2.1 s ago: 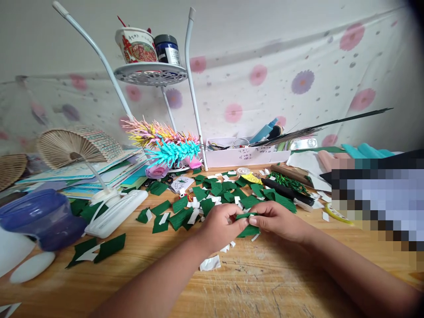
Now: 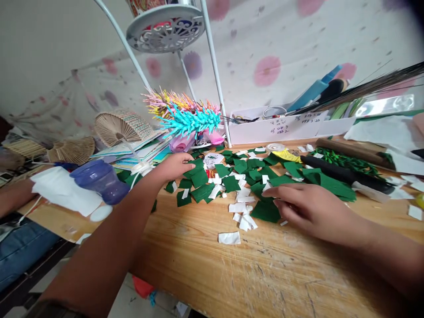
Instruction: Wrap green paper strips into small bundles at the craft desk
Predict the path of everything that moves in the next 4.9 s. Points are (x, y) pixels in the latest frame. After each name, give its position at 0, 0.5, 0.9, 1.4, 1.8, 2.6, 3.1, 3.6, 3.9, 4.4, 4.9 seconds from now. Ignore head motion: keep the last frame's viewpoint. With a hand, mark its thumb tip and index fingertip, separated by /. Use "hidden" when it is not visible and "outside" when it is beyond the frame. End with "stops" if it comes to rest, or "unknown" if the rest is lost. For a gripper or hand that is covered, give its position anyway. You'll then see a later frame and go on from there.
green paper strip: (194, 168) (266, 180) (258, 186) (266, 186) (266, 189) (279, 180) (275, 183) (261, 192) (265, 189) (258, 182) (261, 197)
left hand: (197, 165)/(197, 166) (269, 186)/(260, 186) (259, 194)/(261, 180) (263, 193)/(260, 183) (251, 178)/(247, 184) (237, 170)/(239, 171) (251, 180)/(250, 174) (268, 203)/(268, 188) (261, 192)/(246, 199) (251, 185)/(253, 177) (263, 193)/(248, 205)
right hand: (280, 204)/(264, 199) (268, 201)/(270, 194) (272, 191)/(272, 190) (275, 186)/(283, 193) (279, 186)/(287, 194) (286, 181)/(295, 191) (284, 183)/(292, 189) (272, 202)/(278, 209) (273, 198)/(285, 203) (280, 188)/(280, 186) (273, 206)/(283, 209)

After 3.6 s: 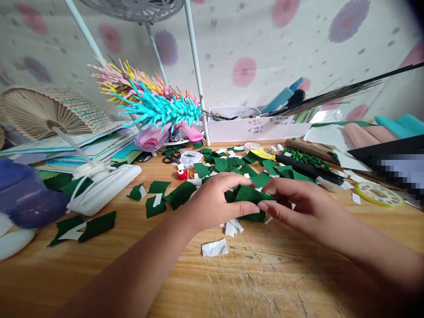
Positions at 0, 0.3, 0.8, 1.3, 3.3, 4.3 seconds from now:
green paper strip: (248, 195) (252, 191) (244, 184) (250, 201) (257, 221) (254, 229)
left hand: (257, 206)/(254, 190) (248, 195)/(233, 204) (237, 188)/(238, 178) (253, 196)/(237, 211) (259, 226)/(262, 229) (260, 214)/(262, 216)
right hand: (262, 206)/(267, 211) (261, 200)/(271, 205) (270, 189)/(268, 187) (265, 211)/(274, 213) (270, 220)/(263, 225) (254, 221)/(268, 232)

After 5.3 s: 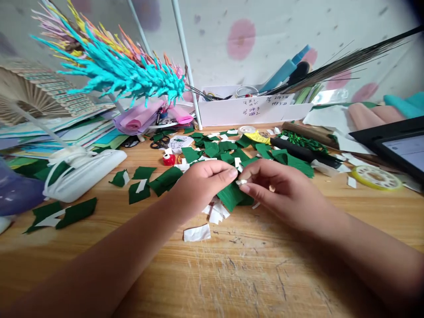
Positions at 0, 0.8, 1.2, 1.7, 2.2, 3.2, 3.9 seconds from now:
green paper strip: (233, 191) (243, 196) (245, 196) (238, 188) (234, 180) (242, 192) (238, 191)
left hand: (238, 175)/(240, 182) (241, 182)/(244, 191) (242, 188)/(246, 192) (231, 178)/(235, 177) (223, 167)/(218, 175) (233, 180)/(236, 183) (233, 179)/(237, 184)
right hand: (245, 187)/(242, 187) (246, 183)/(247, 183) (253, 182)/(247, 181) (252, 181)/(256, 184) (246, 181)/(257, 196) (250, 189)/(247, 193) (251, 186)/(250, 191)

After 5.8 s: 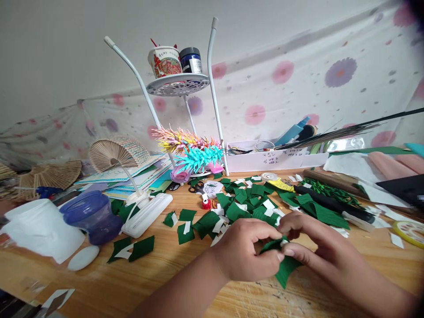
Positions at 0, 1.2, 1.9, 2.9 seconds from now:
green paper strip: (284, 260) (283, 253) (278, 249) (277, 253)
left hand: (280, 256)/(284, 253) (288, 241)/(286, 246) (280, 236)/(280, 238) (287, 252)/(288, 252)
right hand: (283, 246)/(282, 242) (289, 241)/(285, 243) (285, 235)/(280, 235) (290, 246)/(290, 249)

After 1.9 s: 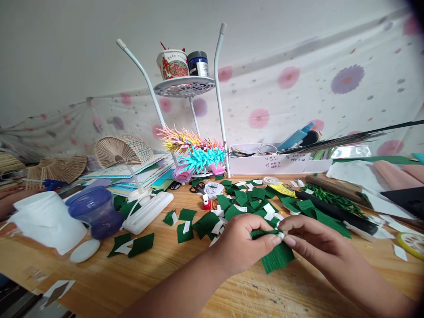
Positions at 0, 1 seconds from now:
left hand: (278, 238)/(277, 241) (285, 254)/(285, 255)
right hand: (283, 237)/(278, 237) (287, 249)/(287, 252)

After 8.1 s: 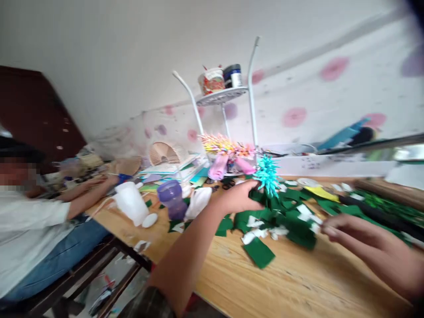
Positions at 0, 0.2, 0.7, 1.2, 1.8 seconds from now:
bunch of green paper pieces: (257, 198) (276, 225) (274, 244) (277, 247) (277, 247)
turquoise spiky paper flower: (266, 175) (275, 192) (265, 172) (268, 178) (274, 158)
left hand: (261, 210)/(263, 187) (273, 232)/(275, 205) (286, 229)/(284, 225) (282, 215)/(290, 207) (294, 218)/(293, 217)
right hand: (331, 232)/(330, 239) (326, 228)/(327, 235) (327, 228)/(326, 235) (322, 230)/(327, 238) (325, 229)/(318, 229)

